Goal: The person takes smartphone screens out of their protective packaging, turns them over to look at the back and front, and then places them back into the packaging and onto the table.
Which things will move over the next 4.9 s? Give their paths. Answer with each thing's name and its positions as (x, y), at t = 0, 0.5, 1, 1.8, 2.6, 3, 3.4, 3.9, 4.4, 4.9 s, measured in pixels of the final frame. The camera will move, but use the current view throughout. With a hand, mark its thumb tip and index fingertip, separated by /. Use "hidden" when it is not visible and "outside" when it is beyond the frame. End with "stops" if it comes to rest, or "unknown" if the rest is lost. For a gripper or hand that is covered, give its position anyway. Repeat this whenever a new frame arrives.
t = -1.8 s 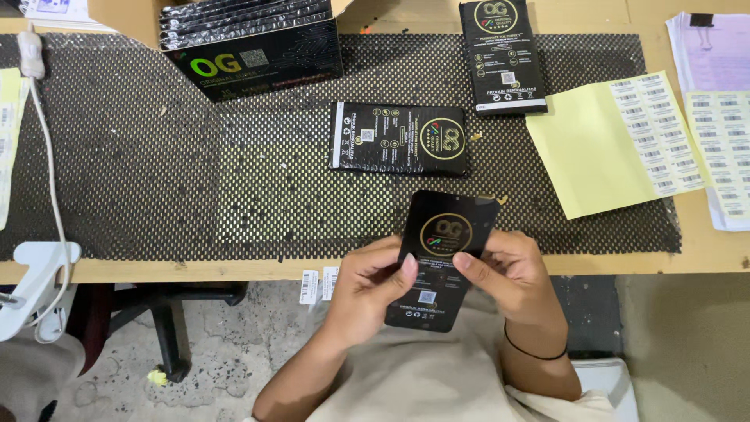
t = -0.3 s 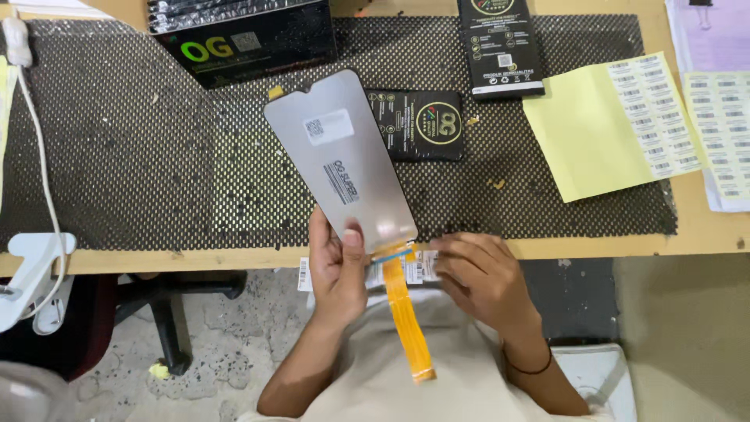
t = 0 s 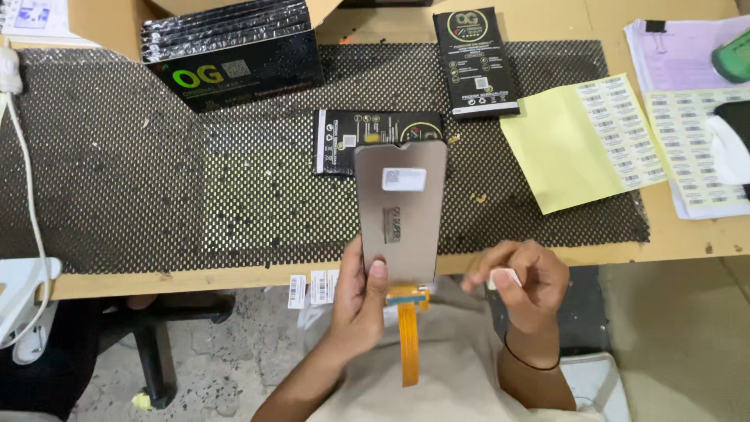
phone screen with orange flex cable: (400, 213) (437, 223) (448, 228) (513, 58) (553, 20) (478, 52) hidden hidden hidden hidden
black OG protective pouch: (375, 131) (375, 131) (375, 131) (392, 144) (404, 113) (397, 107) (397, 115) outside hidden hidden
white barcode sticker: (504, 278) (461, 237) (447, 220) (528, 32) (588, 2) (476, 50) hidden hidden hidden hidden
left hand: (379, 267)/(376, 226) (408, 271)/(414, 235) (416, 274)/(421, 241) (416, 175)/(399, 89) (450, 155)/(414, 53) (443, 149)/(397, 40) (378, 94)/(381, 64) outside outside (213, 3)/outside
right hand: (496, 269)/(514, 288) (446, 243)/(469, 230) (452, 215)/(481, 171) (537, 42)/outside (591, 22)/outside (530, 58)/(549, 20) (458, 114)/(464, 75) (532, 54)/(518, 40) (499, 58)/(512, 56) (494, 65)/(510, 54)

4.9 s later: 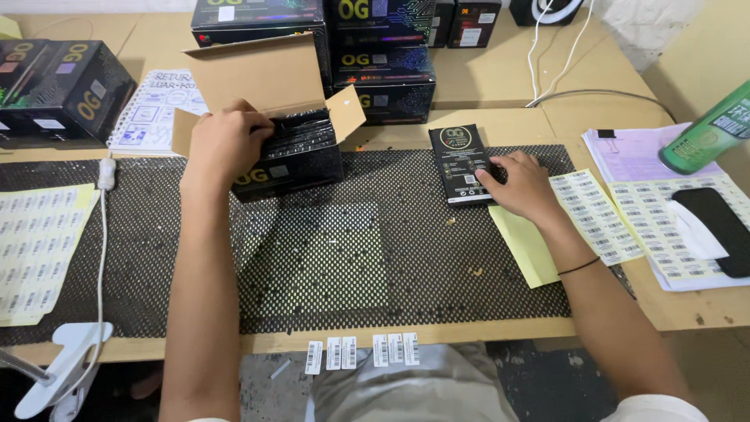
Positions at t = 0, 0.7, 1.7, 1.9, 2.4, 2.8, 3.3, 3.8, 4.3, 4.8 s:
phone screen with orange flex cable: hidden hidden hidden hidden hidden (500, 155) (480, 225) (423, 250) (435, 240) (435, 242)
black OG protective pouch: hidden hidden (435, 204) (421, 194) (416, 205) (416, 201) (383, 209) stops
left hand: (267, 134)/(267, 130) (287, 122)/(283, 115) (436, 255)/(426, 161) (415, 234)/(413, 153) (397, 228)/(445, 182) (423, 247)/(435, 173) (463, 261)/(465, 221) (437, 324)/(417, 284) (436, 337)/(456, 339) (440, 342)/(452, 352)
right hand: (478, 171)/(491, 162) (480, 172)/(493, 163) (436, 227)/(426, 204) (473, 183)/(470, 163) (467, 209)/(467, 202) (566, 127)/(555, 137) (526, 174)/(520, 182) (449, 278)/(444, 278) (459, 257)/(446, 253) (460, 265)/(468, 287)

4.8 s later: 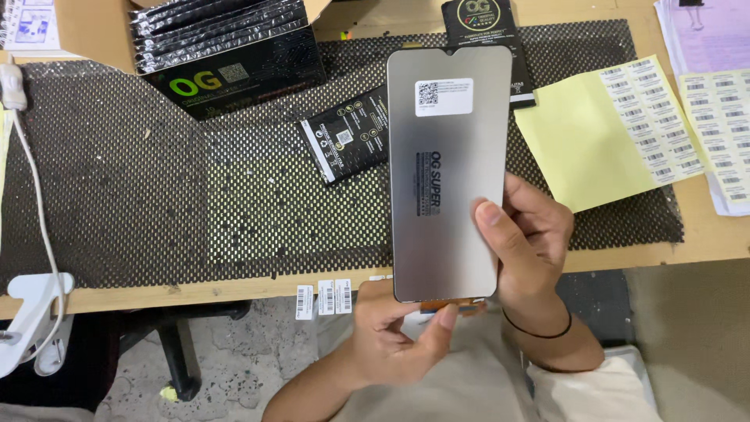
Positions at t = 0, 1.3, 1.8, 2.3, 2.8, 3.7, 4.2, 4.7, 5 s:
phone screen with orange flex cable: (449, 173) (501, 43) (483, 63) (489, 53) (505, 46) (445, 179) (447, 192) (420, 225) (419, 222)
left hand: (452, 304)/(466, 313) (460, 306)/(481, 297) (465, 308)/(473, 311) (495, 344)/(497, 324) (486, 336)/(483, 308) (452, 336)/(475, 386) (446, 291)/(470, 305) (460, 279)/(462, 272) (462, 276)/(460, 255)
right hand: (483, 207)/(491, 234) (531, 75)/(517, 99) (512, 81)/(525, 118) (517, 76)/(527, 117) (533, 63)/(536, 105) (489, 220)/(462, 210) (483, 243)/(467, 242) (447, 211)/(456, 233) (449, 203)/(463, 227)

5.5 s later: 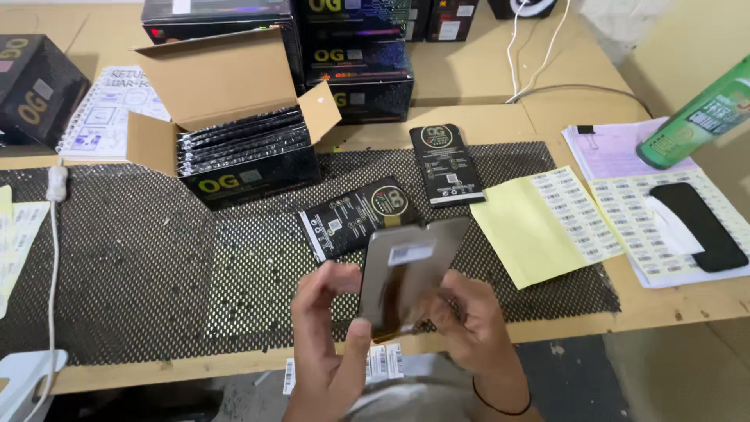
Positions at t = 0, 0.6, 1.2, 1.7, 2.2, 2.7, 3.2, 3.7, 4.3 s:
phone screen with orange flex cable: (408, 279) (306, 290) (395, 317) (419, 311) (435, 324) (457, 290) (433, 244) (407, 240) (414, 243)
white barcode sticker: (395, 361) (395, 361) (467, 323) (423, 306) (440, 315) (461, 269) (429, 223) (404, 215) (412, 220)
left hand: (356, 320)/(329, 265) (314, 337)/(304, 312) (379, 355)/(382, 353) (409, 359)/(411, 345) (418, 366)/(418, 328) (440, 365)/(440, 363) (406, 344)/(418, 375) (418, 333)/(426, 340) (428, 333)/(418, 349)
right hand: (432, 306)/(446, 270) (396, 402)/(395, 343) (460, 323)/(487, 347) (416, 313)/(438, 282) (423, 320)/(438, 275) (466, 269)/(465, 246) (436, 219)/(432, 202) (412, 211)/(407, 187) (417, 217)/(412, 194)

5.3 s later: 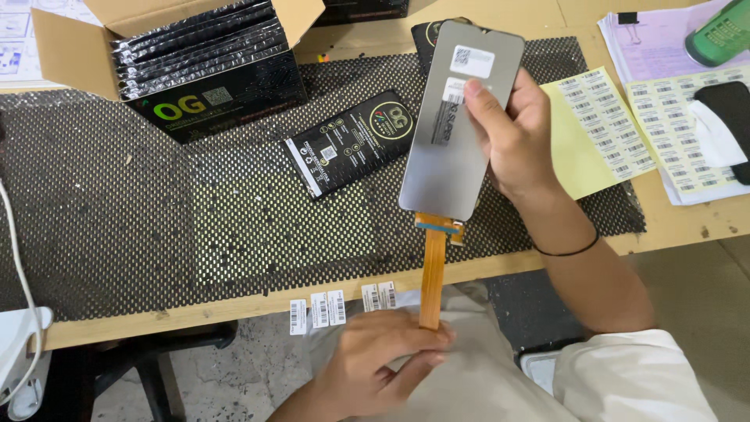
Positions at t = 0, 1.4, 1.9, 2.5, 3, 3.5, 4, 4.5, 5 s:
phone screen with orange flex cable: (459, 121) (341, 178) (380, 158) (428, 97) (419, 98) (414, 107) (458, 63) (522, 19) (481, 50)
black OG protective pouch: (350, 143) (350, 143) (350, 143) (350, 143) (350, 143) (350, 143) (347, 131) (377, 139) (343, 140)
left hand: (444, 354)/(446, 344) (288, 232)/(286, 227) (356, 233)/(341, 197) (413, 122)/(409, 114) (381, 109)/(404, 105) (380, 128)/(398, 135) (396, 141)/(362, 82) (415, 173)/(384, 76) (411, 168)/(375, 55)
right hand: (470, 86)/(472, 59) (423, 149)/(417, 130) (447, 129)/(452, 88) (459, 85)/(451, 56) (456, 83)/(445, 60) (446, 87)/(434, 69) (486, 46)/(499, 7) (571, 22)/outside (529, 42)/outside

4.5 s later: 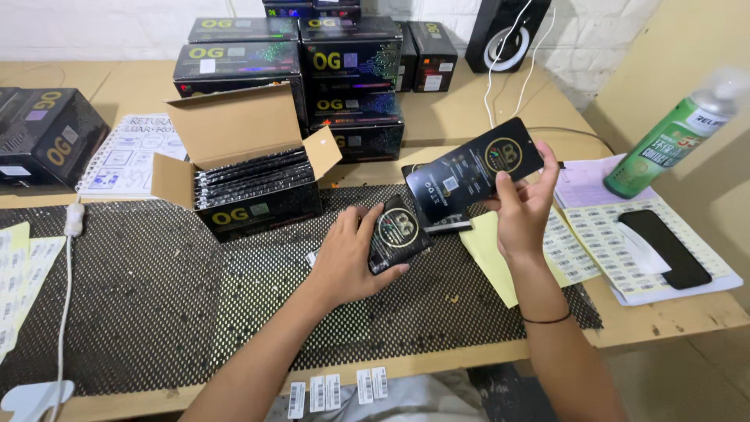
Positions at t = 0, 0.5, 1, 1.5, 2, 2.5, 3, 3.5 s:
phone screen with orange flex cable: (473, 171) (449, 188) (394, 191) (418, 217) (445, 195) (474, 176) (438, 191) (427, 197)
black OG protective pouch: (373, 243) (351, 242) (342, 265) (342, 265) (350, 247) (384, 234) (371, 227) (359, 234)
left hand: (403, 273)/(380, 203) (400, 269)/(374, 191) (357, 221)/(365, 214) (375, 248)/(392, 229) (388, 275)/(359, 210) (399, 273)/(378, 204) (392, 255)/(347, 187) (388, 256)/(355, 193)
right hand: (505, 174)/(544, 146) (481, 184)/(510, 154) (457, 200)/(463, 175) (446, 208)/(426, 209) (454, 199)/(509, 159) (489, 181)/(543, 157) (459, 199)/(501, 171) (451, 206)/(485, 168)

